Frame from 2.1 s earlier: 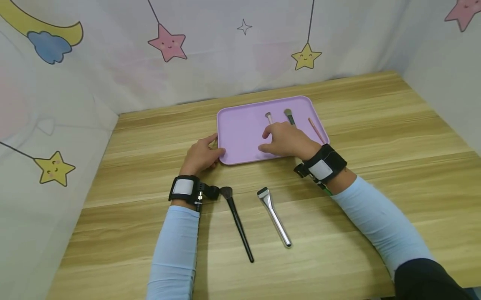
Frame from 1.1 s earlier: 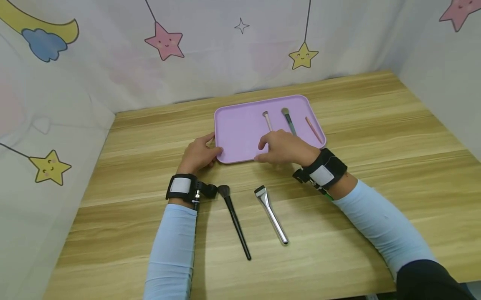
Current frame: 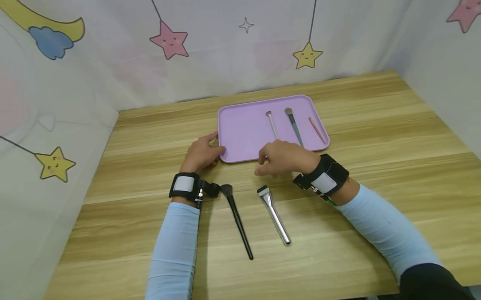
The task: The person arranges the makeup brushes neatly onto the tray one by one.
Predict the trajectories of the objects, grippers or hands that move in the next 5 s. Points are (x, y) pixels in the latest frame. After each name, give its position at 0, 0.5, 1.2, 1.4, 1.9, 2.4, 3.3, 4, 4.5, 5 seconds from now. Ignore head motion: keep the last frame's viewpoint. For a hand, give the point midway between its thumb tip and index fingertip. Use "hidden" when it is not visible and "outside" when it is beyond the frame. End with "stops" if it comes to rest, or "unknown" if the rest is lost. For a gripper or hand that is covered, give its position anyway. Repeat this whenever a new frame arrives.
silver flat makeup brush: (275, 216) (275, 216) (275, 216) (275, 216) (275, 216) (274, 216) (271, 197) (263, 180) (254, 171) (252, 163)
right hand: (254, 170) (256, 180) (259, 188) (260, 190) (265, 196) (266, 204) (266, 195) (255, 186) (249, 174) (246, 165)

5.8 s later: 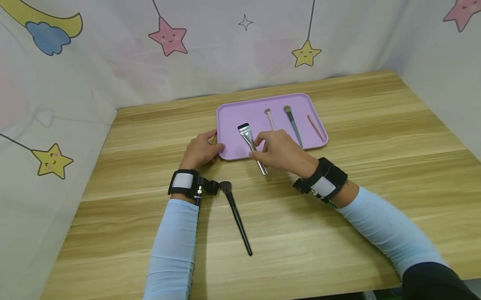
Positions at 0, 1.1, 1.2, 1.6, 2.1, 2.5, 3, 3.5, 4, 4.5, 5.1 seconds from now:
silver flat makeup brush: (253, 150) (257, 144) (257, 143) (257, 141) (259, 139) (259, 138) (257, 137) (256, 137) (252, 136) stops
right hand: (249, 152) (250, 143) (251, 142) (250, 140) (251, 138) (252, 137) (251, 136) (250, 137) (250, 137) (247, 142) (243, 141)

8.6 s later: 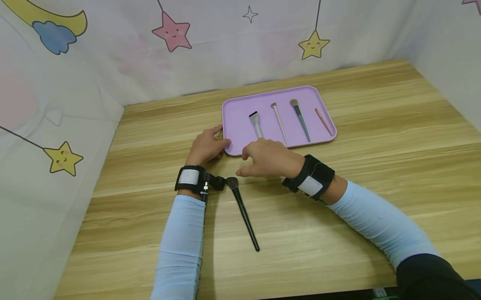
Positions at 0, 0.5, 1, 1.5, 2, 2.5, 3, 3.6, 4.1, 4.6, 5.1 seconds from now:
long black makeup brush: (244, 214) (244, 214) (244, 214) (244, 214) (244, 214) (244, 214) (244, 215) (254, 199) (247, 172) (242, 166) (240, 163)
right hand: (237, 168) (236, 169) (236, 177) (236, 184) (237, 191) (237, 198) (236, 208) (242, 195) (241, 172) (233, 166) (232, 162)

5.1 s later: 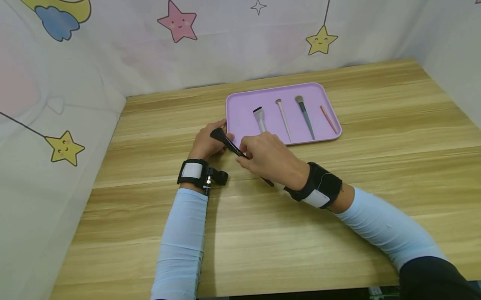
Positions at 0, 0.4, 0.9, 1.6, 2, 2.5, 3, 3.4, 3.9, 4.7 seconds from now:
long black makeup brush: (244, 158) (244, 155) (244, 147) (250, 143) (252, 140) (252, 136) (251, 134) (250, 131) (247, 130) hidden
right hand: (236, 158) (238, 156) (238, 147) (243, 141) (246, 137) (246, 134) (245, 132) (244, 131) (242, 129) unknown

